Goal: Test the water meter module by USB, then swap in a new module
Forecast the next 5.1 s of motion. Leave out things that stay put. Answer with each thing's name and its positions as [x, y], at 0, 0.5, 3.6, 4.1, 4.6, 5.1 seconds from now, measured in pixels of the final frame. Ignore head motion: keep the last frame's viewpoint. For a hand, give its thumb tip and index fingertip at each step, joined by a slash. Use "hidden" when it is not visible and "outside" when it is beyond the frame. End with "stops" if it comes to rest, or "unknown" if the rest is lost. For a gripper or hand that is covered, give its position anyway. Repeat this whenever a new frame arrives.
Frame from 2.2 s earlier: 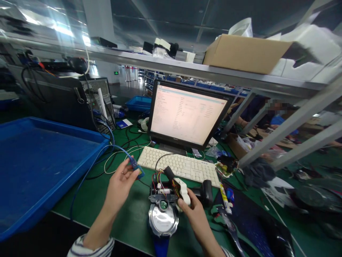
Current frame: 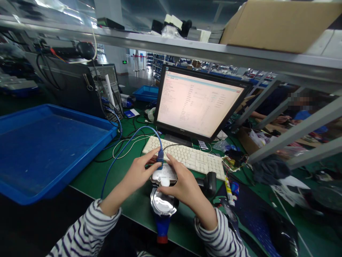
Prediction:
black computer mouse: [283, 236] [283, 236] hidden hidden hidden [274, 223]
left hand: [161, 164]/[162, 148] [159, 168]/[160, 154] [159, 170]/[162, 157] [158, 168]/[160, 155] [160, 164]/[161, 149] [162, 166]/[162, 147]
right hand: [160, 189]/[166, 154] [180, 195]/[189, 163] unknown

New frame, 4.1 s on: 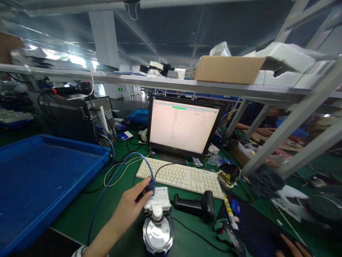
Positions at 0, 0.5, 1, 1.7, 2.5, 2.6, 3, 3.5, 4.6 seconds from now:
black computer mouse: hidden hidden [287, 247] [286, 247] [282, 244] stops
left hand: [150, 194]/[152, 178] [152, 189]/[153, 172] [154, 191]/[153, 170] [154, 193]/[155, 172] [152, 195]/[152, 176] stops

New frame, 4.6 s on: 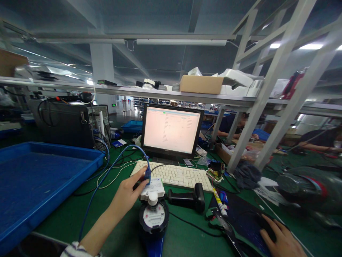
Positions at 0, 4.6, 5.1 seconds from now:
blue USB cable with probe: [148, 174] [108, 163] [108, 163]
black computer mouse: [267, 228] [252, 207] [252, 207]

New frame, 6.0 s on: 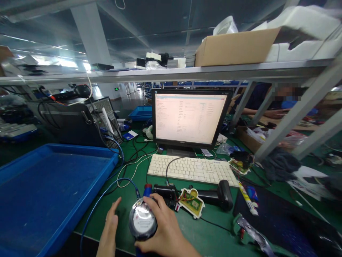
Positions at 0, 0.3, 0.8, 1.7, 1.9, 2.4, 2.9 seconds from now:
wired white module with black housing: [183, 201] [183, 201] [195, 192] [203, 184] [196, 182] [202, 182] [200, 166]
left hand: [113, 210]/[118, 198] [139, 213]/[137, 193] [171, 203]/[177, 184] [174, 165]/[174, 170] [177, 172]/[163, 171] [175, 194]/[174, 168] [204, 192]/[194, 193]
right hand: [139, 254]/[141, 200] [190, 210]/[183, 183] [206, 196]/[202, 176] [217, 171]/[218, 158] [212, 176]/[208, 161] [213, 172]/[211, 159] [210, 155]/[201, 145]

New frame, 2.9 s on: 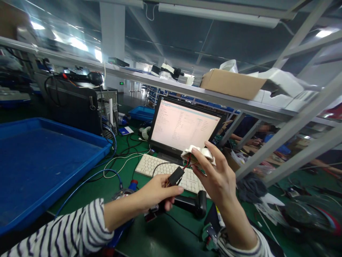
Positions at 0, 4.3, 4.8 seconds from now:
blue water meter with round dial: [122, 198] [158, 226] [160, 223]
wired white module with black housing: [187, 168] [78, 154] [78, 154]
wired white module with black housing: hidden [286, 142] [220, 176]
left hand: [185, 190]/[177, 190] [167, 232]/[149, 204] [168, 235]/[149, 203]
right hand: [196, 162]/[192, 151] [281, 140]/[309, 128] [220, 179]/[223, 159]

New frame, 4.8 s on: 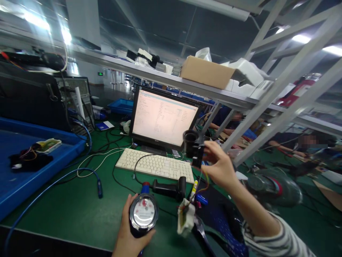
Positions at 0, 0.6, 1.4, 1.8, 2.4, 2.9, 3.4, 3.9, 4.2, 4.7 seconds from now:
blue water meter with round dial: [143, 213] [141, 215] [138, 219] [140, 219] [140, 219] [139, 219] [140, 220] [142, 220] [145, 231] [145, 231]
wired white module with black housing: [192, 161] [155, 192] [151, 196] [153, 197] [153, 197] [151, 199] [153, 198] [154, 199] [161, 206] [189, 196]
large green-jawed pliers: [202, 230] [202, 230] [202, 230] [201, 227] [212, 193] [162, 173] [187, 171] [208, 214] [212, 230] [212, 230]
left hand: [148, 223]/[129, 197] [147, 233]/[124, 197] [139, 202]/[132, 177] [149, 204]/[147, 180] [148, 208]/[147, 181] [147, 206]/[147, 180] [147, 208]/[147, 181] [147, 206]/[150, 179] [147, 211]/[162, 211] [141, 238]/[167, 216]
right hand: [193, 163]/[196, 145] [156, 201]/[149, 181] [184, 199]/[187, 197] [204, 239]/[205, 239] [207, 204]/[212, 204] [159, 179]/[164, 189] [164, 184]/[167, 192] [212, 223]/[215, 212] [186, 225]/[190, 215] [196, 201]/[190, 189]

